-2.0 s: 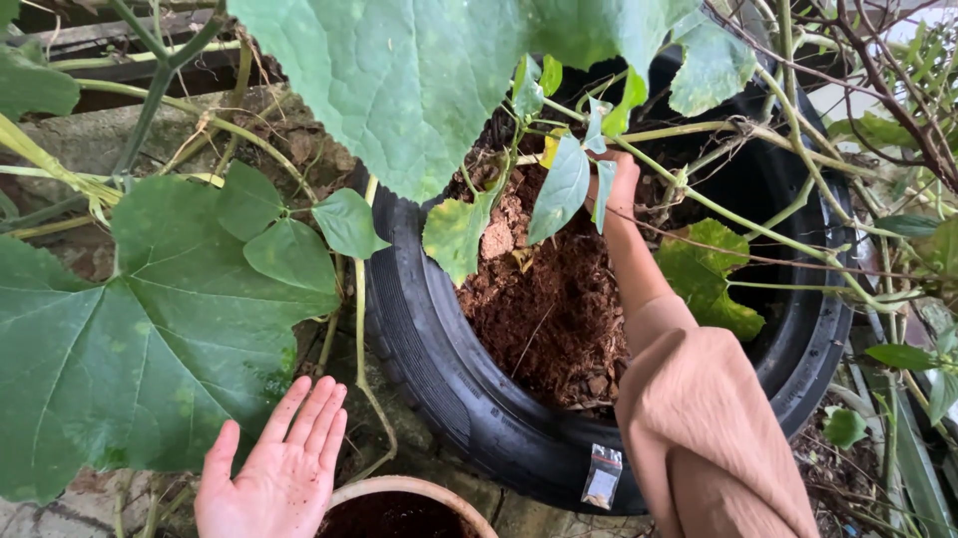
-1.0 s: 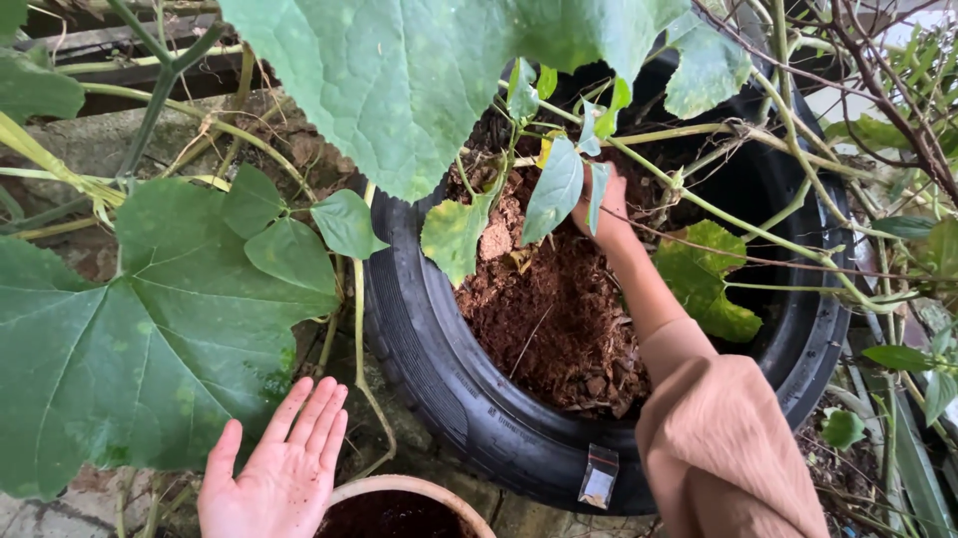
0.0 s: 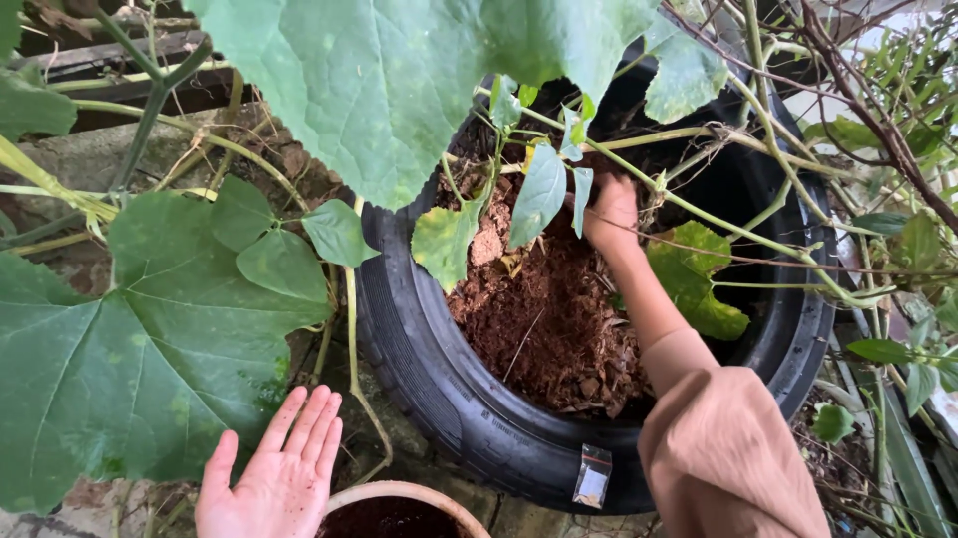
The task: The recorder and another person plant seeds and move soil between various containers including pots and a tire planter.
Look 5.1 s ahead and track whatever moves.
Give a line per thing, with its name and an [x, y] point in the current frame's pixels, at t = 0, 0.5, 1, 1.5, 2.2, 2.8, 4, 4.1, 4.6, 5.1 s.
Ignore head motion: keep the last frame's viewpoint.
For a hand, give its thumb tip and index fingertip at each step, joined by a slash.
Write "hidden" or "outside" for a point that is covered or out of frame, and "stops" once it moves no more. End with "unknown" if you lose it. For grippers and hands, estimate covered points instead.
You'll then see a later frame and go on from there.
small clear seed packet: [593, 477] [593, 477] [593, 477] [593, 477] [593, 477] [593, 477] outside outside outside outside
left hand: [230, 425]/[307, 390] [227, 432]/[308, 393] [222, 432]/[301, 390] [226, 429]/[306, 391] [231, 435]/[309, 395] [235, 436]/[305, 399] outside outside outside outside
right hand: [567, 196]/[590, 175] [590, 172]/[581, 166] [606, 187]/[600, 179] [594, 200]/[601, 158] [572, 228]/[577, 210] [573, 206]/[570, 198] [572, 526]/[593, 518] outside outside outside

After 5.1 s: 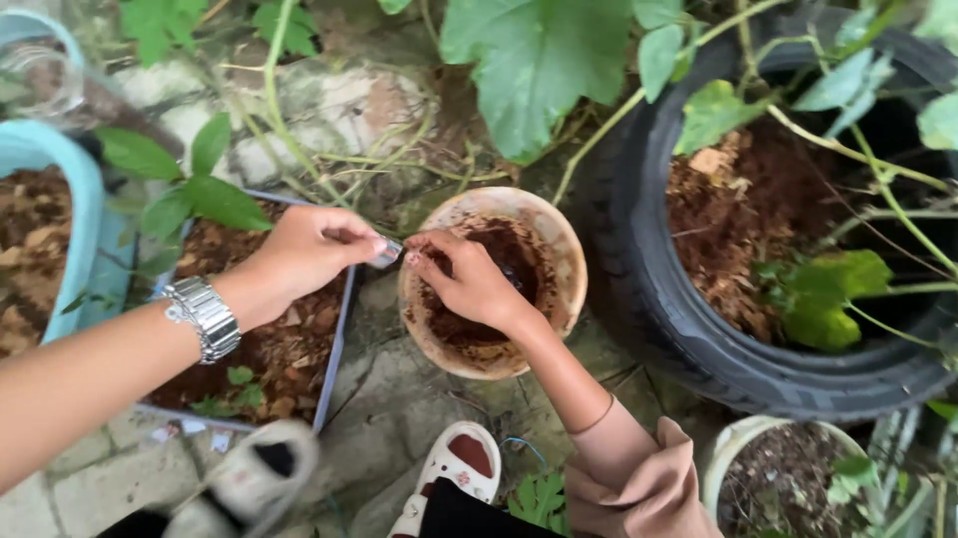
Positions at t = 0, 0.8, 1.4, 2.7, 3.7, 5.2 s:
small clear seed packet: [386, 253] [206, 338] [8, 394] [141, 476] [139, 449] [139, 449]
orange plastic bucket: [493, 284] [493, 284] [493, 284] [493, 284] [493, 284] [493, 320]
left hand: [381, 248]/[382, 249] [198, 350]/[213, 333] [31, 394]/[41, 378] [140, 486]/[161, 458] [104, 465]/[128, 454] [85, 461]/[118, 461]
right hand: [412, 259]/[409, 242] [304, 383]/[294, 358] [45, 413]/[55, 373] [353, 447]/[380, 430] [295, 324]/[290, 298] [439, 395]/[442, 397]

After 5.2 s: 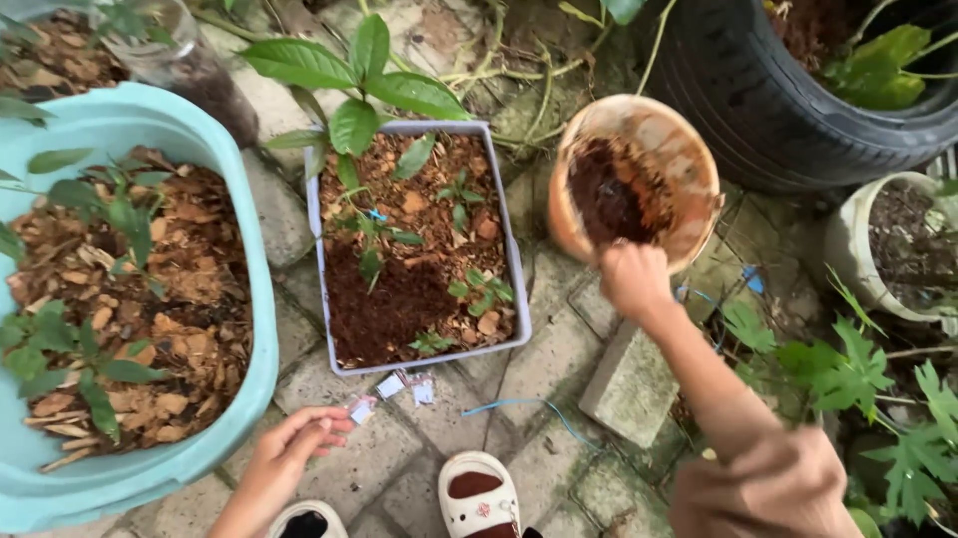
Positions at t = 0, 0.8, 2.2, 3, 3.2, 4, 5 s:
orange plastic bucket: [636, 187] [615, 249] stops
left hand: [321, 418]/[343, 414] [327, 420]/[351, 415] [147, 423]/[185, 405] [155, 329]/[208, 329] [152, 331]/[203, 333] [187, 307]/[169, 260] [179, 282]/[166, 258]
right hand: [612, 270]/[614, 271] [572, 245]/[609, 197] [675, 232]/[669, 230] [261, 294]/[242, 280] [212, 316]/[191, 302] [263, 286]/[252, 256] [264, 299]/[250, 285]

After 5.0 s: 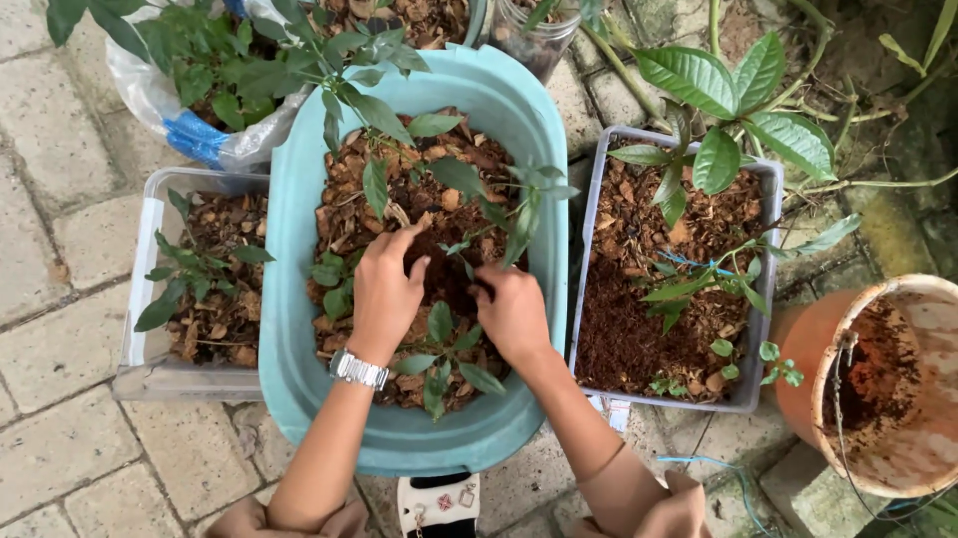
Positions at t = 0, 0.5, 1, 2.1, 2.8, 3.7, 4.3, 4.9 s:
clear plastic jar with seedling: [533, 33] [533, 33] [533, 33] [533, 33] [533, 33] outside outside [952, 428]
left hand: [424, 259]/[420, 229] [417, 265]/[431, 232] [432, 241]/[431, 229] [421, 253]/[419, 220] [545, 114]/[535, 60] outside outside outside
right hand: [489, 296]/[477, 276] [452, 319]/[425, 275] [496, 281]/[494, 246] [506, 278]/[505, 267] [650, 356]/[640, 327] [797, 388]/[791, 363] [859, 371]/[849, 358] [825, 393]/[821, 373]

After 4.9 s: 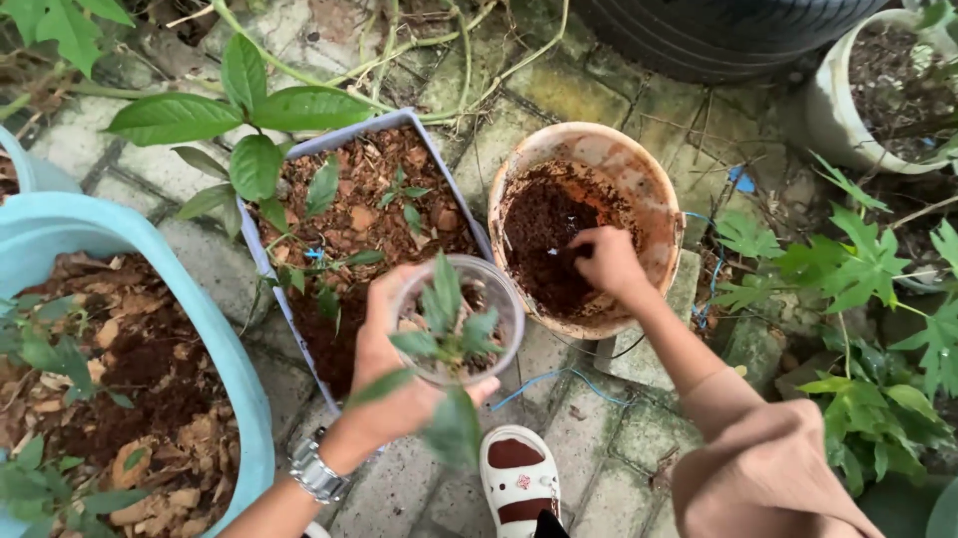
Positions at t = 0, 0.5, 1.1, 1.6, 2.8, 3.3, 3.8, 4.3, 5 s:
clear plastic jar with seedling: [457, 321] [480, 343] [482, 351] [489, 361] [483, 360] [497, 361] [496, 358] [502, 358] [485, 354]
left hand: [495, 386]/[433, 271] [511, 406]/[450, 290] [507, 415]/[454, 299] [508, 423]/[464, 310] [501, 423]/[453, 308] [508, 427]/[474, 308] [511, 428]/[477, 303] [521, 420]/[482, 305] [515, 407]/[457, 306]
right hand: [582, 265]/[572, 249] [553, 280]/[547, 258] [597, 237]/[597, 233] [558, 288]/[553, 254] [588, 244]/[572, 230] [573, 303]/[547, 279] [530, 372]/[485, 351] [537, 383]/[513, 379] [534, 269]/[539, 208]

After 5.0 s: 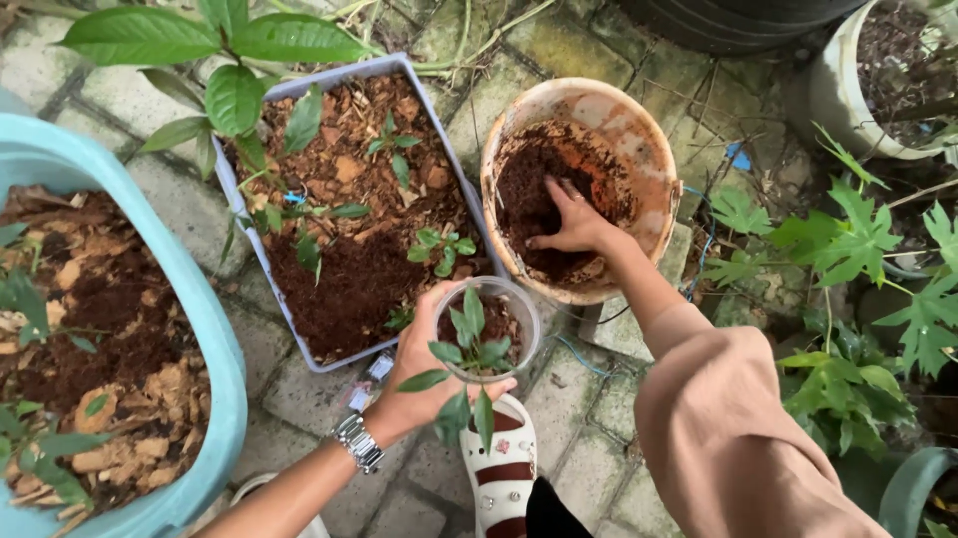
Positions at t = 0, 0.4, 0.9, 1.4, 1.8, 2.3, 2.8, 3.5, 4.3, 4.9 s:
clear plastic jar with seedling: [485, 330] [481, 326] [489, 323] [481, 304] [510, 315] [507, 311] [513, 316] [519, 326] [489, 333] [447, 327]
left hand: [512, 388]/[459, 278] [509, 383]/[457, 277] [520, 383]/[464, 276] [507, 361]/[464, 258] [511, 382]/[503, 263] [520, 377]/[506, 259] [526, 380]/[512, 260] [531, 383]/[521, 267] [493, 354]/[483, 251] [434, 326]/[429, 240]
right hand: [535, 243]/[545, 179] [541, 251]/[539, 229] [541, 265]/[530, 222] [586, 219]/[578, 197] [539, 300]/[507, 275] [531, 326]/[506, 310] [538, 322]/[507, 302] [556, 336]/[504, 328] [602, 213]/[578, 203] [571, 231]/[561, 221]

